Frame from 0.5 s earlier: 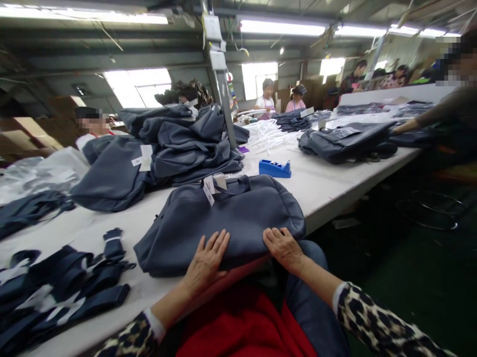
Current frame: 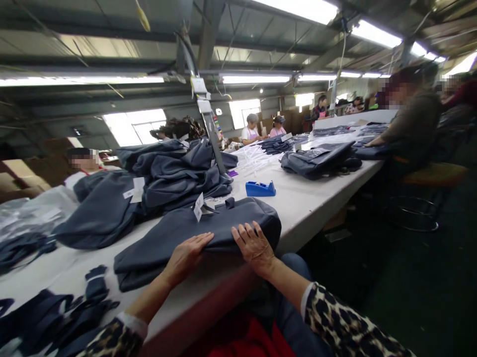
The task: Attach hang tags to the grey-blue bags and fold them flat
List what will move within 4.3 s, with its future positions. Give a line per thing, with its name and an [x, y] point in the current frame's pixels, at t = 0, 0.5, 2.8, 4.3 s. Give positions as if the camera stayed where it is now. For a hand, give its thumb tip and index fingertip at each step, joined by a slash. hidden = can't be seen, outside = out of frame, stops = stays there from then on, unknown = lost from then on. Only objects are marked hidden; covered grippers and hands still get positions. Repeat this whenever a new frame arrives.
grey-blue bag with hang tags: [201, 236] [185, 240] [176, 254] [203, 249]
left hand: [201, 251]/[214, 236] [208, 236]/[210, 232] [123, 270]/[123, 268] [165, 270]/[170, 261]
right hand: [240, 243]/[231, 232] [211, 238]/[210, 231] [234, 231]/[237, 239] [253, 234]/[249, 231]

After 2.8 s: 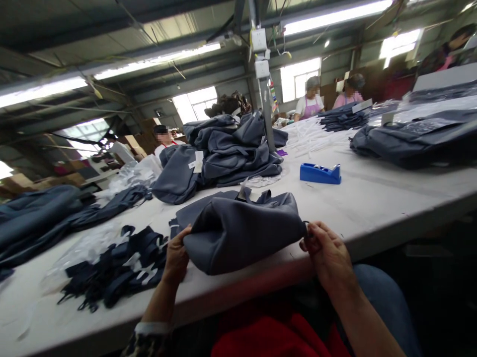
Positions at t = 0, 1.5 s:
grey-blue bag with hang tags: [238, 231] [259, 230]
left hand: [195, 232]/[194, 230] [223, 239]/[228, 233]
right hand: [309, 225]/[309, 234] [320, 229]/[315, 224]

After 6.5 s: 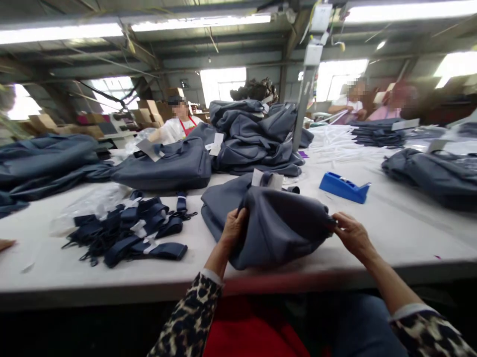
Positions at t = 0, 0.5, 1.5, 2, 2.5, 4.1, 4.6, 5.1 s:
grey-blue bag with hang tags: [265, 220] [278, 229] [266, 223] [267, 218] [266, 215] [282, 223] [269, 219] [258, 221]
right hand: [327, 219]/[330, 224] [347, 227]/[337, 223] [341, 232]/[337, 228] [354, 235]/[334, 231] [323, 232]/[317, 222] unknown

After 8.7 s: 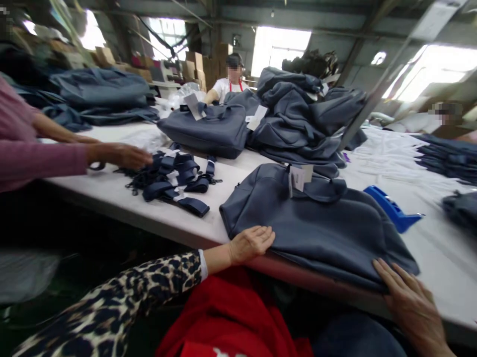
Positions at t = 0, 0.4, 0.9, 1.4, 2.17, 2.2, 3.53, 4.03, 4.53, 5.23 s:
grey-blue bag with hang tags: [313, 224] [309, 219] [306, 220] [310, 224] [318, 225] [318, 225] [313, 233] [324, 232] [316, 231] [313, 225]
left hand: [268, 244]/[276, 236] [283, 259]/[299, 235] [293, 252]/[308, 240] [302, 239]/[311, 239] [313, 234]/[314, 233] [312, 234]/[312, 234] [296, 286]/[312, 288] unknown
right hand: [389, 291]/[378, 260] [369, 280]/[350, 255] [358, 269]/[348, 249] [356, 261]/[353, 256] [351, 246]/[357, 247] [350, 247]/[356, 246] [340, 276]/[336, 273] [339, 281]/[336, 278] [337, 289]/[327, 275] [383, 303]/[370, 278]

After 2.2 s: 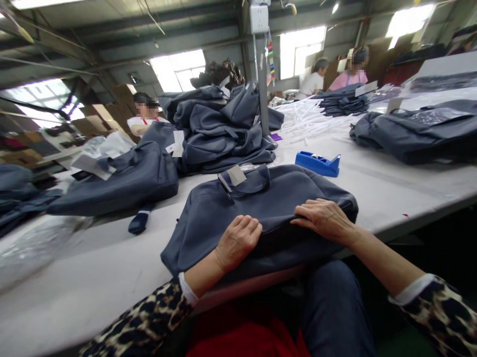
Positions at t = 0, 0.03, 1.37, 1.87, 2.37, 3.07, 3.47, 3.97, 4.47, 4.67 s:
grey-blue bag with hang tags: [259, 220] [260, 220] [262, 229] [267, 223] [263, 225] [255, 223] [247, 223] [242, 230] [230, 227] [222, 222]
left hand: [258, 232]/[260, 229] [258, 232]/[260, 231] [268, 294]/[283, 283] unknown
right hand: [291, 221]/[298, 217] [291, 222]/[296, 218] [298, 254]/[295, 253] [296, 262]/[294, 260] [301, 269]/[290, 260] [336, 253]/[318, 238] [311, 235]/[304, 234] [340, 242]/[330, 225] [328, 204]/[308, 205] [316, 208]/[300, 218]

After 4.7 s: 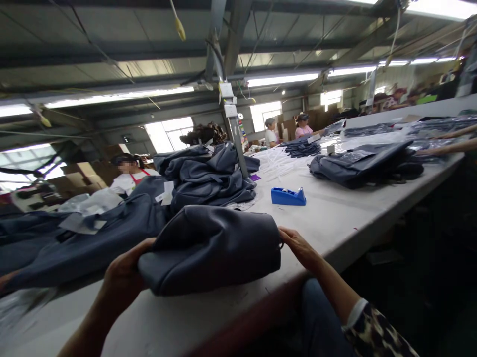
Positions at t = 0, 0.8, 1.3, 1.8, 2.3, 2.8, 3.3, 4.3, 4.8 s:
grey-blue bag with hang tags: [209, 250] [214, 237] [216, 243] [218, 258] [213, 259] [209, 263] [211, 261] [219, 256] [209, 247]
left hand: [160, 257]/[164, 242] [194, 225]/[193, 219] [201, 227]/[198, 224] [206, 244]/[202, 239] [206, 241]/[202, 237] [221, 265]/[219, 238] [222, 249]/[214, 243] [263, 300]/[255, 282] [270, 245]/[273, 241]
right hand: [274, 228]/[269, 239] [258, 246]/[253, 217] [261, 234]/[268, 235] [277, 267]/[276, 268] [275, 263]/[253, 251] [274, 263]/[252, 254] [275, 267]/[256, 255] [295, 259]/[285, 260] [291, 237]/[284, 230]

